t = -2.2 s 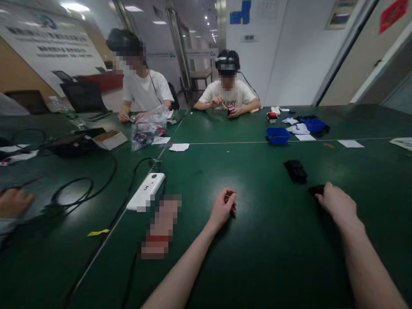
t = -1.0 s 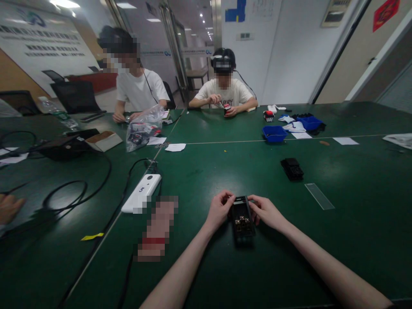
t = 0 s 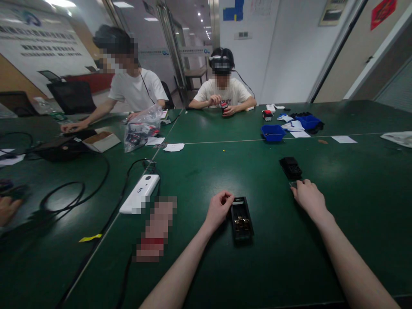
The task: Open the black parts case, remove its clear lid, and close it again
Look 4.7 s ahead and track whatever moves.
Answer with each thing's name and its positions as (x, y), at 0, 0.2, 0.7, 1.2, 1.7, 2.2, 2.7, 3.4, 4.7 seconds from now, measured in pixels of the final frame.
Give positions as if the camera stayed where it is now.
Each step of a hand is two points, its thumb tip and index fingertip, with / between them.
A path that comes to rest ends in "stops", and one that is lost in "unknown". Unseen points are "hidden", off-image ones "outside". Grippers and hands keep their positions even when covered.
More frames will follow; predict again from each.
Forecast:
black parts case with copper-colored parts: (241, 220) (241, 220) (242, 220) (241, 221) (242, 220) (242, 221) (242, 219) (241, 216) (310, 189)
clear plastic lid: (294, 187) (270, 192) (261, 204) (242, 214) (241, 215) (241, 215) (241, 216) (241, 213) hidden
right hand: (291, 186)/(294, 187) (268, 192)/(267, 187) (257, 193)/(252, 186) (242, 209)/(241, 193) (241, 212)/(240, 196) (243, 212)/(240, 198) (242, 212)/(238, 198) (242, 205)/(238, 198) (307, 192)/(303, 182)

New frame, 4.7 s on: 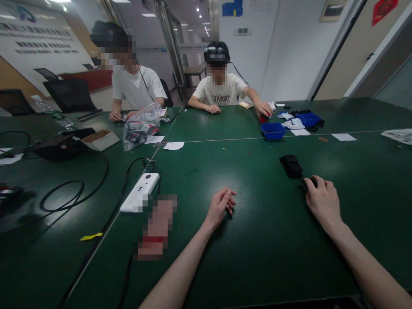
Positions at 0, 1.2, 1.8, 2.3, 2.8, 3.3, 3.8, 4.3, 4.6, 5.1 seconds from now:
black parts case with copper-colored parts: (310, 186) (323, 192) stops
black parts case with gold-colored parts: (291, 166) (288, 162) (273, 171) (241, 202) (241, 211) stops
clear plastic lid: hidden hidden (290, 168) (290, 168) (290, 168) (288, 167) (257, 181) (253, 191) (256, 197) (242, 207)
left hand: (232, 191)/(236, 196) (232, 191)/(236, 198) (233, 192)/(236, 196) (229, 190)/(232, 188) (233, 193)/(233, 193) stops
right hand: (308, 190)/(304, 179) (286, 166)/(293, 155) (273, 172)/(274, 161) (246, 196)/(239, 194) (247, 199)/(243, 199) (273, 176)/(280, 167) (254, 192)/(251, 185) (253, 196)/(247, 186) (255, 189)/(249, 183) (242, 200)/(242, 188)

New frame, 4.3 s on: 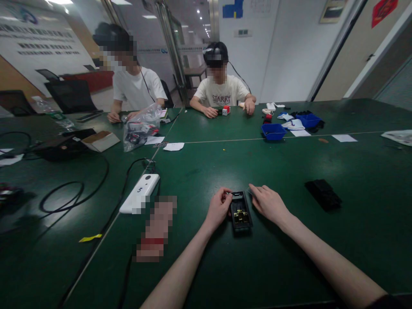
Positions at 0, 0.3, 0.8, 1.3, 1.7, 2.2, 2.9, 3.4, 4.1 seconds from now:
black parts case with gold-colored parts: (240, 213) (240, 213) (241, 213) (241, 214) (241, 213) (241, 212) (240, 209) (255, 188) (289, 167)
clear plastic lid: (253, 192) (256, 199) (242, 208) (242, 210) (241, 210) (241, 209) (241, 207) (256, 188) hidden
right hand: (253, 197)/(247, 187) (255, 191)/(249, 184) (241, 202)/(242, 189) (241, 202)/(239, 190) (242, 201)/(237, 190) (242, 202)/(236, 190) (240, 203)/(238, 186) (255, 186)/(256, 167) (288, 170)/(278, 159)

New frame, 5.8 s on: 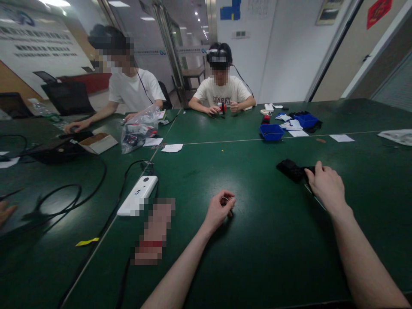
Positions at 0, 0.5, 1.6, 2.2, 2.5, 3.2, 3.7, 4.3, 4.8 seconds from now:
black parts case with copper-colored parts: (313, 175) (246, 210) (242, 217) stops
clear plastic lid: hidden (320, 197) hidden (292, 201) (263, 195) (251, 204) (242, 212) stops
right hand: (305, 168)/(316, 164) (250, 191)/(241, 196) (301, 174)/(305, 171) (282, 191)/(287, 191) (263, 195)/(260, 194) (249, 199)/(247, 185) (241, 207)/(241, 191) (242, 209)/(237, 194) (241, 209)/(236, 195)

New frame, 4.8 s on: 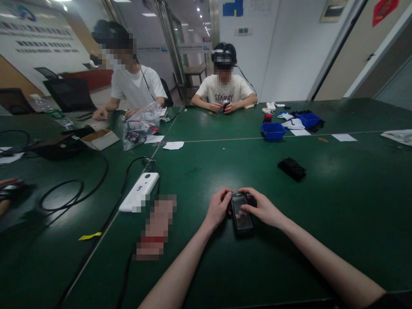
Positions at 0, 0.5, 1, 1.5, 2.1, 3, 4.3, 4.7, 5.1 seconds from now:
black parts case with copper-colored parts: (242, 215) (243, 214) (243, 214) (242, 214) (242, 212) (241, 213) (242, 212) (243, 213) (265, 201)
clear plastic lid: (242, 212) (242, 211) (242, 212) (242, 212) (241, 211) (241, 211) (241, 211) (244, 212) (265, 200)
right hand: (242, 207)/(237, 193) (242, 208)/(238, 191) (241, 208)/(238, 191) (241, 208)/(238, 195) (241, 206)/(237, 194) (240, 204)/(237, 193) (240, 205)/(236, 200) (241, 204)/(239, 199) (264, 191)/(259, 189)

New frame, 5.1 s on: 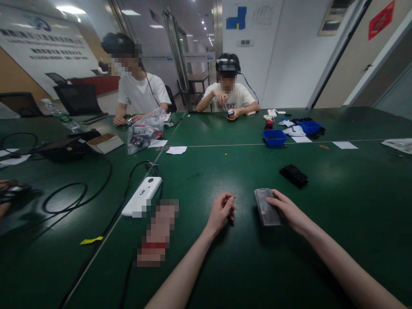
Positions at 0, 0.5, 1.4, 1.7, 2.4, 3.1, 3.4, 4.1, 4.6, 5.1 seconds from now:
black parts case with copper-colored parts: (268, 208) (322, 195) hidden hidden (330, 205) stops
black parts case with gold-colored parts: (294, 176) (294, 176) (294, 176) (294, 176) (290, 174) (268, 183) (245, 202) (240, 215) (241, 218) (241, 218)
clear plastic lid: hidden hidden hidden hidden hidden (293, 178) (293, 178) (293, 178) (287, 174) (268, 186)
right hand: (267, 198)/(262, 195) (314, 197)/(319, 191) (305, 192)/(311, 181) (295, 178)/(303, 167) (292, 177)/(298, 170) (269, 185)/(268, 177) (252, 199)/(243, 198) (247, 207)/(245, 213) (280, 180)/(283, 171) (267, 193)/(266, 187)

